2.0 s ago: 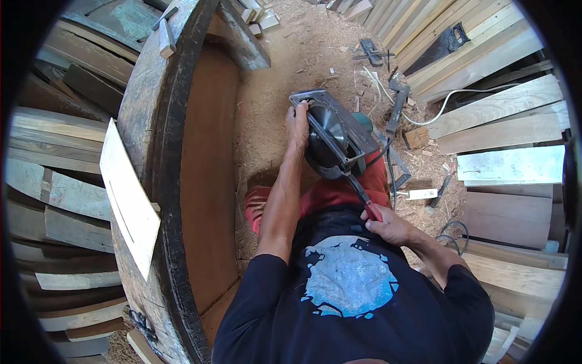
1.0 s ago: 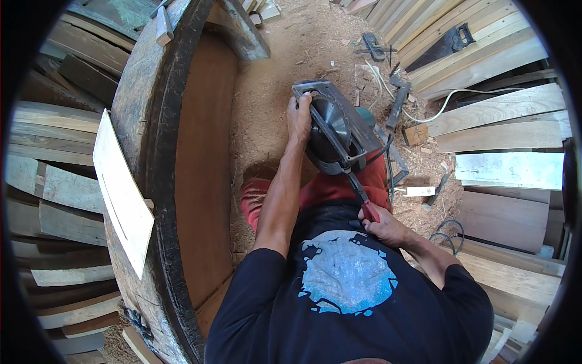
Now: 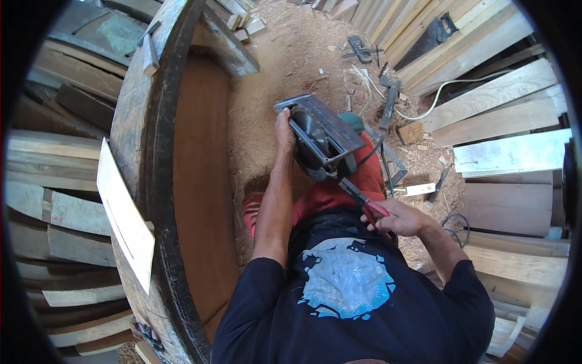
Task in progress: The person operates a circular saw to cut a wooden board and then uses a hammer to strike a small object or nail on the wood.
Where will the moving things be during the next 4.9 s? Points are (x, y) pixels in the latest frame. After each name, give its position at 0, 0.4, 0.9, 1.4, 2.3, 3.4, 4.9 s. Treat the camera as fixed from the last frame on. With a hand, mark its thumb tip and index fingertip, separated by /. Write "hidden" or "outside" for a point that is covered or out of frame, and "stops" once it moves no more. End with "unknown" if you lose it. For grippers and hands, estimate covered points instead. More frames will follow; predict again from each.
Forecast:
right hand: (378, 227)/(366, 219) (373, 219)/(365, 212) (378, 220)/(374, 213) (375, 222)/(371, 216) (370, 225)/(366, 216) (362, 234)/(357, 227) (364, 235)/(358, 226)

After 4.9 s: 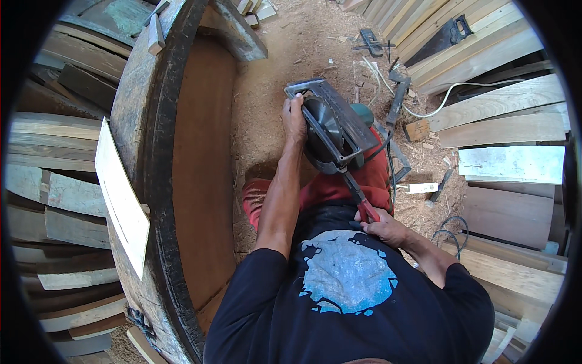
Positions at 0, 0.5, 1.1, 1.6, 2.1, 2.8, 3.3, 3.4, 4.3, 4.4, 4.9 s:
circular saw with teal motor: (332, 125) (330, 125) (313, 129) (324, 132) (328, 148) (326, 148) (342, 154) (340, 155) (304, 173) (299, 177) (287, 194)
red-handled pliers: (362, 199) (361, 200) (381, 202) (320, 60) (123, 107) stops
left hand: (296, 96)/(302, 100) (295, 97)/(301, 102) (276, 108)/(292, 109) (294, 109)/(293, 106) (303, 109)/(294, 107) (283, 131)/(290, 124) (304, 137)/(307, 133) (305, 140)/(307, 136) (260, 187)/(258, 165) (258, 194)/(251, 167) (251, 212)/(245, 192)
right hand: (364, 230)/(358, 221) (363, 230)/(358, 221) (394, 223)/(383, 220) (332, 93)/(323, 59) (153, 104)/(149, 84) (400, 177)/(402, 178) (392, 167)/(394, 170) (395, 157)/(394, 159) (365, 114)/(359, 120) (366, 120)/(364, 118) (348, 120)/(348, 115)

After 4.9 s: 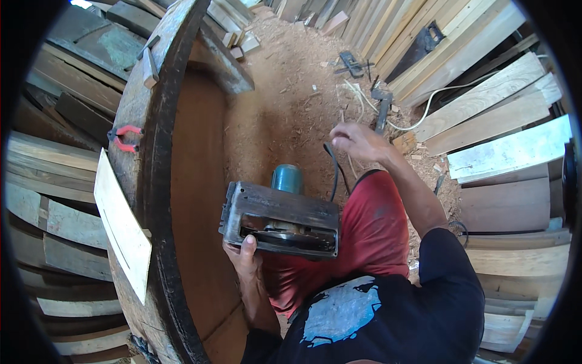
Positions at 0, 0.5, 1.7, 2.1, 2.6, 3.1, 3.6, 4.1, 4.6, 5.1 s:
circular saw with teal motor: (283, 218) (278, 210) (269, 165) (244, 81) (247, 73) (274, 59) (289, 61) (266, 39) (332, 48) (521, 244)
left hand: (249, 238)/(242, 220) (274, 220)/(257, 211) (235, 130)/(205, 95) (255, 43)/(229, 39) (249, 43)/(227, 40) (286, 31)/(256, 29) (302, 32)/(268, 29) (284, 9)/(249, 6) (355, 25)/(321, 5) (536, 228)/(533, 175)
right hand: (335, 143)/(335, 138) (298, 213)/(307, 205) (434, 287)/(425, 295) (390, 295)/(393, 295) (426, 292)/(427, 294) (420, 325)/(418, 330) (403, 331)/(397, 335) (407, 306)/(407, 309) (392, 321)/(391, 324) (461, 318)/(444, 308)

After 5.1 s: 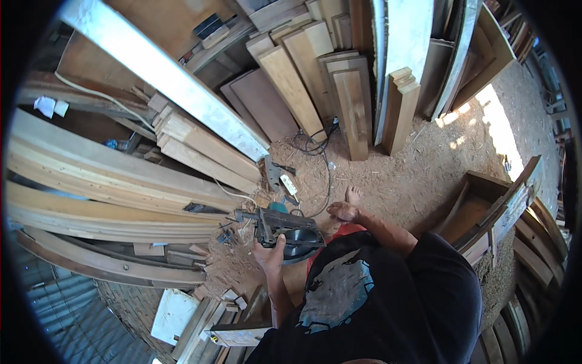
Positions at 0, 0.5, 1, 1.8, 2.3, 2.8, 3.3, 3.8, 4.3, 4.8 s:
circular saw with teal motor: (287, 234) (332, 198) (336, 186) (388, 191) (400, 197) (427, 200) (448, 193) (444, 169) (452, 181) (450, 183)
wooden board jig with cross strips: hidden hidden (471, 250) (471, 250) (471, 250) (471, 250) (471, 250) (473, 247) (489, 229) (486, 226)
left hand: (281, 237)/(265, 232) (331, 202)/(315, 191) (340, 179)/(330, 166) (361, 154)/(376, 166) (403, 171)/(404, 172) (436, 180)/(433, 179) (451, 170)/(448, 172) (447, 146)/(444, 147) (456, 159)/(452, 159) (454, 162)/(451, 161)
right hand: (325, 213)/(325, 217) (354, 188)/(339, 196) (352, 185)/(343, 188) (417, 197)/(408, 200) (419, 201)/(409, 204) (439, 202)/(432, 203) (478, 239)/(476, 244) (463, 238)/(476, 251) (487, 220)/(490, 241) (488, 252)/(491, 257)

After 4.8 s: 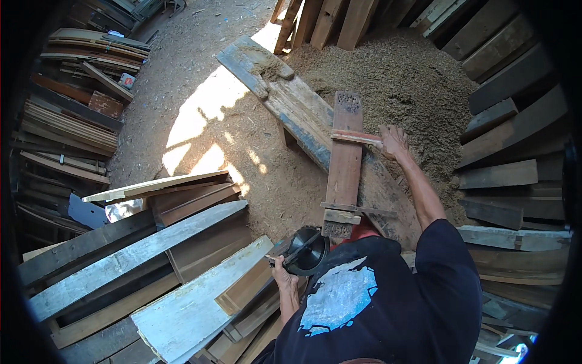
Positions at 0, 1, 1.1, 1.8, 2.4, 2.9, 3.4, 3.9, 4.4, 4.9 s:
circular saw with teal motor: (304, 251) (301, 252) (300, 253) (304, 256) (308, 251) (310, 252) (310, 251) (300, 247) (294, 256) (292, 257)
wooden board jig with cross strips: (345, 165) (342, 170) (342, 170) (334, 158) (320, 138) (318, 135) (316, 134) (323, 137) stops
left hand: (281, 256)/(282, 253) (278, 258)/(280, 255) (278, 259)/(279, 256) (281, 264)/(281, 261) (286, 259)/(286, 255) (290, 259)/(287, 255) (289, 258)/(288, 255) (282, 260)/(282, 254) (283, 268)/(275, 262) (287, 270)/(279, 266)
right hand: (378, 143)/(383, 128) (378, 190)/(392, 175) (376, 188)/(388, 169) (346, 182)/(348, 145) (322, 158)/(333, 126) (319, 155)/(328, 121) (317, 155)/(325, 120) (316, 220)/(323, 226) (323, 234)/(331, 237) (299, 247)/(298, 251)

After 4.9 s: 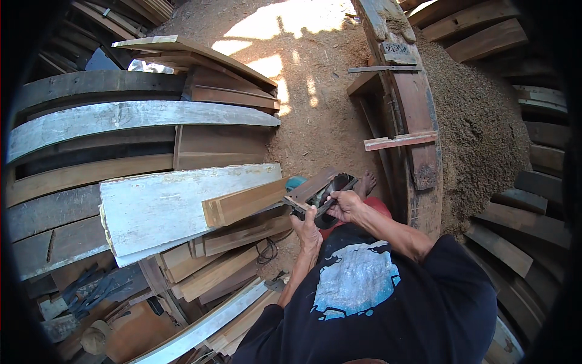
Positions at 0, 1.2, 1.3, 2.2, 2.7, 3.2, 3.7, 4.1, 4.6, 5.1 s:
circular saw with teal motor: (320, 197) (315, 172) (320, 164) (330, 115) (336, 112) (340, 113) (346, 112) (352, 109) (357, 110) (373, 108)
left hand: (312, 207)/(302, 199) (282, 185)/(294, 175) (283, 175)/(290, 169) (296, 115)/(291, 114) (304, 111)/(298, 110) (308, 113)/(301, 111) (315, 111)/(308, 109) (319, 107)/(312, 106) (323, 105)/(316, 104) (342, 100)/(334, 99)
right hand: (330, 191)/(328, 195) (327, 161)/(331, 172) (336, 148)/(338, 160) (351, 103)/(348, 115) (357, 102)/(356, 114) (361, 104)/(359, 115) (367, 102)/(366, 114) (373, 99)/(372, 111) (377, 100)/(376, 112) (392, 99)/(390, 110)

